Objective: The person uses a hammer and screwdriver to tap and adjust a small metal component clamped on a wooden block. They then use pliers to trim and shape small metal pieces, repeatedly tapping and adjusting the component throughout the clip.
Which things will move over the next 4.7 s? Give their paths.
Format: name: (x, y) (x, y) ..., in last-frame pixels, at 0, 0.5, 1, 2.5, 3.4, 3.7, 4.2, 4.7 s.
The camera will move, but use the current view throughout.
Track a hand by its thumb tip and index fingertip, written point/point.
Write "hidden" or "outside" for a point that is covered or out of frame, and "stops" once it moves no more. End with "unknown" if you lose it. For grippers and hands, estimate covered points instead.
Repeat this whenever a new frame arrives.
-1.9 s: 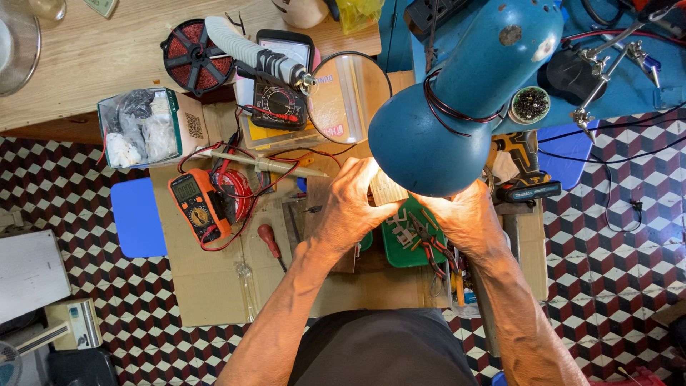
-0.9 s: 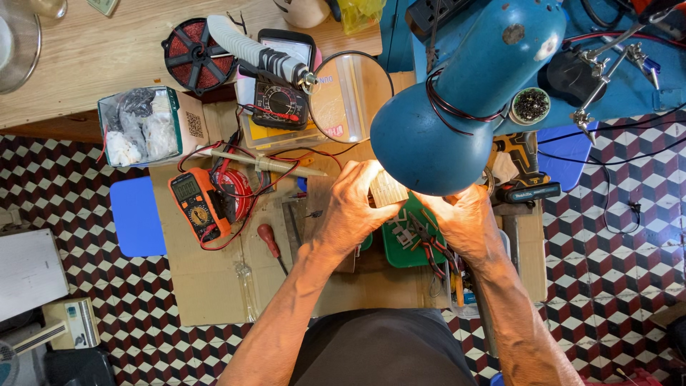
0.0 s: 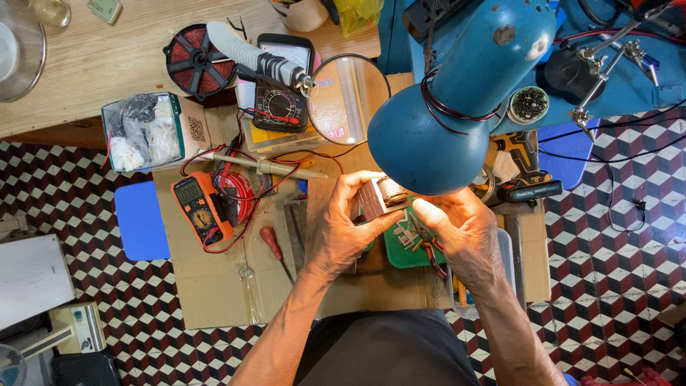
small laminated transformer: (381, 197) (381, 205) (395, 211) (404, 234) (342, 235) (319, 237) (336, 239) (338, 238)
wooden-handled hammer: (484, 304) (484, 304) (484, 304) (484, 304) (484, 304) (484, 304) (484, 295) (320, 342)
left hand: (400, 216)/(378, 178) (401, 224)/(378, 190) (418, 234)/(384, 186) (404, 257)/(398, 219) (341, 241)/(345, 228) (336, 243)/(317, 219) (351, 246)/(331, 224) (355, 245)/(334, 223)
right hand: (422, 205)/(416, 184) (414, 219)/(414, 194) (400, 222)/(396, 195) (428, 221)/(404, 207) (364, 240)/(359, 218) (467, 261)/(478, 252) (481, 265)/(495, 255) (384, 272)/(386, 243)

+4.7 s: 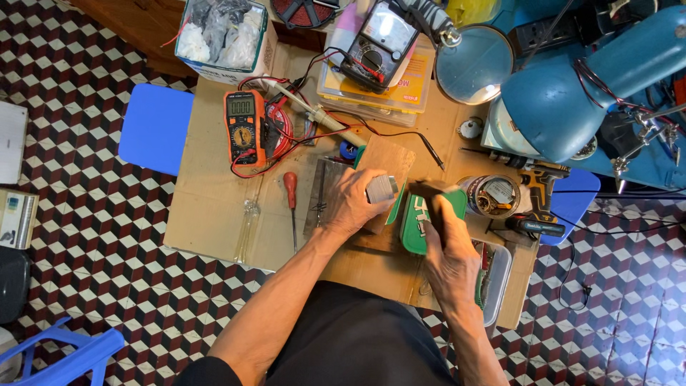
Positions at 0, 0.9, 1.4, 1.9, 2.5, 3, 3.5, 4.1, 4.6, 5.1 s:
small laminated transformer: (381, 190) (379, 188) (378, 186) (378, 187) (367, 190) (366, 190) (366, 190) (368, 190) (374, 188) (383, 183)
wooden-handled hammer: (437, 220) (383, 199) (380, 204) (387, 218) (371, 214) (371, 221) (374, 222) (388, 217) (407, 230) (484, 274)
left hand: (394, 202)/(383, 175) (395, 201)/(378, 173) (394, 197)/(375, 173) (395, 200)/(378, 176) (377, 203)/(363, 177) (384, 207)/(365, 180) (384, 205)/(364, 181) (379, 201)/(365, 178) (382, 201)/(366, 179) (386, 203)/(372, 168)
right hand: (429, 225)/(444, 198) (397, 208)/(405, 184) (393, 208)/(400, 185) (400, 224)/(405, 199) (385, 213)/(391, 187) (385, 219)/(392, 194) (386, 227)/(394, 203) (395, 211)/(401, 189) (401, 227)/(409, 204) (454, 265)/(469, 246)

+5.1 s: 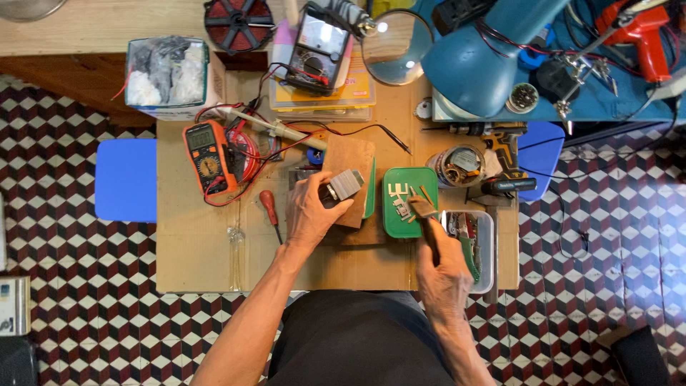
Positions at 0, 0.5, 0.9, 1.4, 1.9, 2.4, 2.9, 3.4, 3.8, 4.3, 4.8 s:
wooden-handled hammer: (433, 241) (474, 266) (479, 272) stops
red-handled pliers: (418, 206) (418, 206) (426, 218) (462, 245) (470, 251) stops
stack of E-shaped metal laminations: (403, 209) (403, 209) (403, 209) (403, 209) (403, 209) (408, 220) (389, 254) (396, 238) (397, 237) (402, 235) (404, 228)
left hand: (349, 204)/(328, 175) (354, 196)/(340, 173) (353, 194)/(338, 174) (353, 196)/(336, 168) (348, 282)/(337, 248) (400, 230)/(393, 221) (381, 253)/(383, 248) (395, 237)/(399, 235) (393, 238)/(393, 232) (395, 236)/(397, 232) (399, 228)/(395, 218)
right hand: (424, 245)/(433, 224) (459, 263)/(478, 249) (419, 229)/(435, 218) (454, 252)/(465, 244) (395, 219)/(406, 210) (420, 221)/(410, 226) (407, 199)/(405, 189) (408, 196)/(411, 187) (406, 197)/(406, 188) (406, 203)/(408, 190) (422, 200)/(418, 193)

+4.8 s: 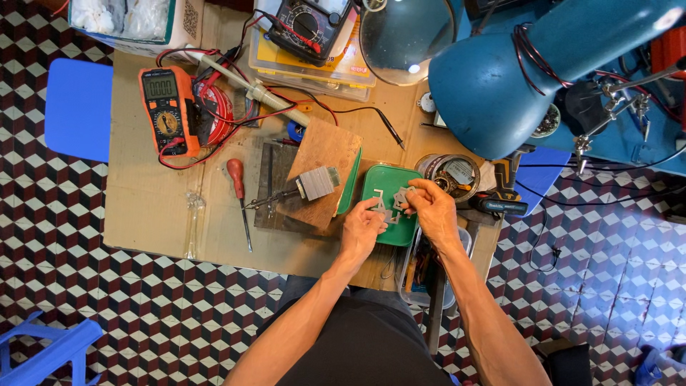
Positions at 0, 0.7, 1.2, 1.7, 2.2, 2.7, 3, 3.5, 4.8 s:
stack of E-shaped metal laminations: (386, 216) (390, 206) (381, 196) (380, 206) (356, 226) (352, 230) (352, 227) (363, 224) (353, 237)
small bunch of E-shaped metal plates: (404, 198) (420, 203) (418, 213) (421, 211) (408, 182) (404, 178) stops
left hand: (380, 215)/(379, 202) (384, 204)/(388, 198) (388, 183)/(386, 169) (380, 217)/(381, 218) (354, 233)/(358, 234) (349, 233)/(351, 233) (347, 232)/(349, 231) (360, 227)/(361, 223) (345, 238)/(349, 237)
right hand: (410, 192)/(408, 183) (433, 200)/(429, 197) (430, 211)/(428, 207) (432, 209)/(428, 205) (417, 181)/(415, 180) (382, 201)/(393, 199) (382, 198)/(392, 193) (401, 217)/(400, 211) (388, 204)/(396, 204)

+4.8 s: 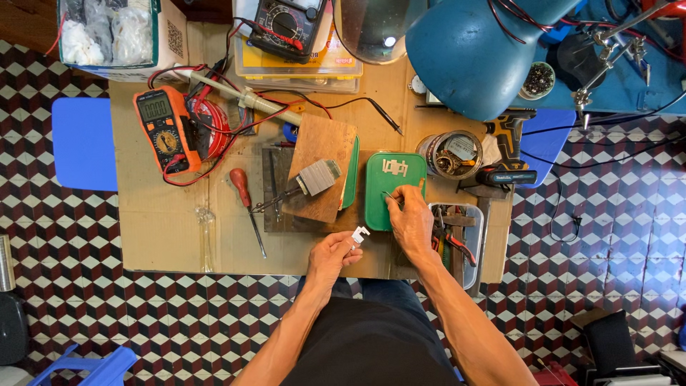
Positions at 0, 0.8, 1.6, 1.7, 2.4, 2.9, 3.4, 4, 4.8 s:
stack of E-shaped metal laminations: (359, 235) (370, 226) (374, 220) (374, 220) (358, 222) (377, 250) (390, 276) (357, 267) (364, 256)
single E-shaped metal plate: (390, 197) (406, 193) (416, 179) (416, 179) (390, 200) stops
left hand: (349, 238)/(354, 236) (358, 229)/(363, 225) (363, 224)/(368, 218) (363, 224)/(367, 218) (346, 230)/(351, 219) (375, 269)/(376, 252) (384, 303)/(378, 263) (364, 296)/(355, 257) (367, 282)/(363, 247)
right hand: (388, 198)/(396, 196) (405, 193)/(409, 192) (413, 181)/(421, 186) (413, 181)/(420, 186) (393, 206)/(392, 199) (381, 247)/(376, 225) (392, 277)/(396, 252) (377, 266)/(372, 252) (375, 265)/(365, 263)

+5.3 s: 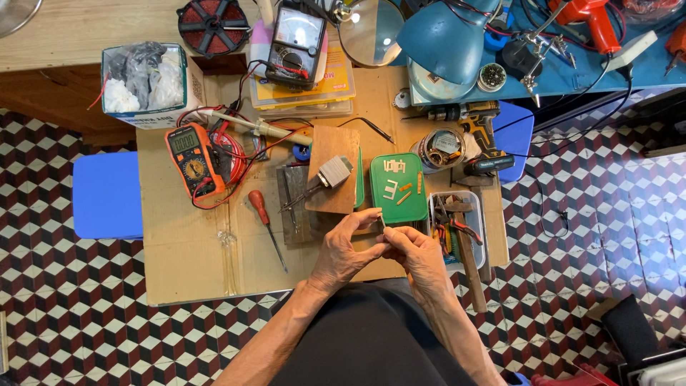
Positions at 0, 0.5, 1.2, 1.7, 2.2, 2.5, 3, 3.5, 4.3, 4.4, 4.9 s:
right hand: (393, 232)/(385, 235) (398, 230)/(388, 235) (394, 229)/(390, 221) (394, 227)/(389, 222) (400, 221)/(391, 223) (389, 232)/(387, 233) (399, 229)/(394, 234) (393, 228)/(385, 240) (399, 226)/(387, 226) stops

